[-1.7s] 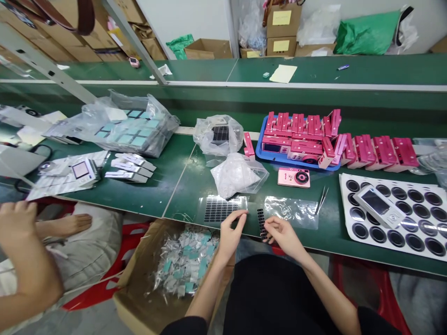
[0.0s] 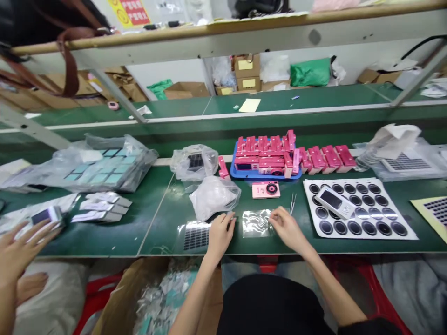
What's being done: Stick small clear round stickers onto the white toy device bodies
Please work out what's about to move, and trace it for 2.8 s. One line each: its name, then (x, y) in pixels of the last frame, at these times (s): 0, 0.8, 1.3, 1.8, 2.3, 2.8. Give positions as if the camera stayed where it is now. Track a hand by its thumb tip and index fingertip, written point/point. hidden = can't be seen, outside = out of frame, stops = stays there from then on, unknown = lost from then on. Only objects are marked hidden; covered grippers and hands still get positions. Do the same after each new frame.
white toy camera body: (335, 202) (320, 228) (286, 234) (272, 251) (260, 248) (266, 250)
left hand: (238, 218)/(239, 213) (317, 242)/(323, 215) (284, 251)/(285, 220) (269, 268)/(267, 235) (260, 265)/(252, 235) (264, 271)/(254, 235)
right hand: (269, 217)/(270, 221) (345, 223)/(343, 226) (305, 227)/(306, 226) (285, 238)/(282, 234) (263, 263)/(255, 233) (267, 225)/(255, 216)

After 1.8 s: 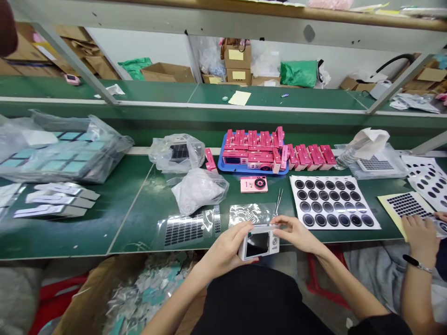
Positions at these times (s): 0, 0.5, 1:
white toy camera body: (260, 242) (248, 241) (253, 241)
left hand: (257, 259)/(256, 227) (247, 256)/(240, 228) (251, 261)/(242, 228)
right hand: (272, 230)/(269, 226) (250, 254)/(243, 225) (255, 218)/(244, 209)

